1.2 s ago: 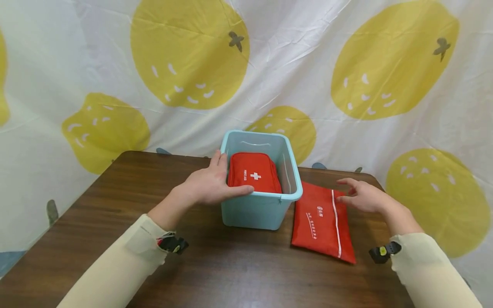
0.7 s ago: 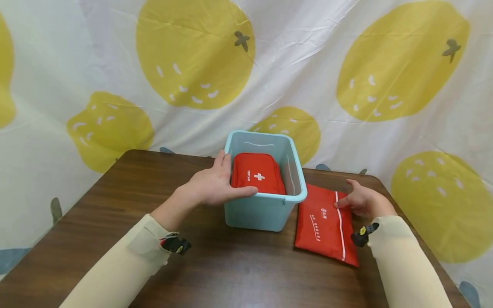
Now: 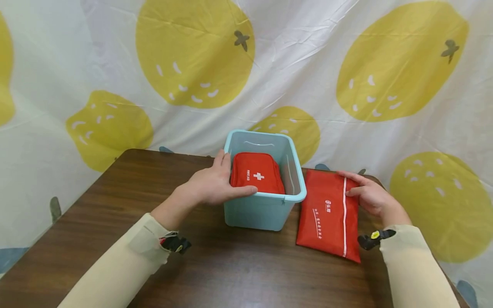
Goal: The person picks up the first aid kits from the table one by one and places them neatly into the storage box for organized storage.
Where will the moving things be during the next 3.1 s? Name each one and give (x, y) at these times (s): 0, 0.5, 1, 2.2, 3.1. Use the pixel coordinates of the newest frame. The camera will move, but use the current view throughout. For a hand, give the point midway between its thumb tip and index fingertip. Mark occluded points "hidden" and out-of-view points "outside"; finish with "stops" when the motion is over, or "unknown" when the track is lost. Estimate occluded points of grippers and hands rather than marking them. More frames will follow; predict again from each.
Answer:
flat red pouch with white zipper: (328, 214) (330, 205) (336, 192) (358, 160) (373, 130)
right hand: (337, 178) (339, 169) (346, 159) (373, 133) (397, 99)

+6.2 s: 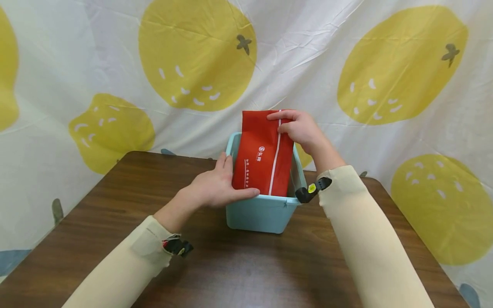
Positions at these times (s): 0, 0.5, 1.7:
flat red pouch with white zipper: (265, 156) (262, 161) (260, 174)
right hand: (275, 124) (271, 131) (272, 141)

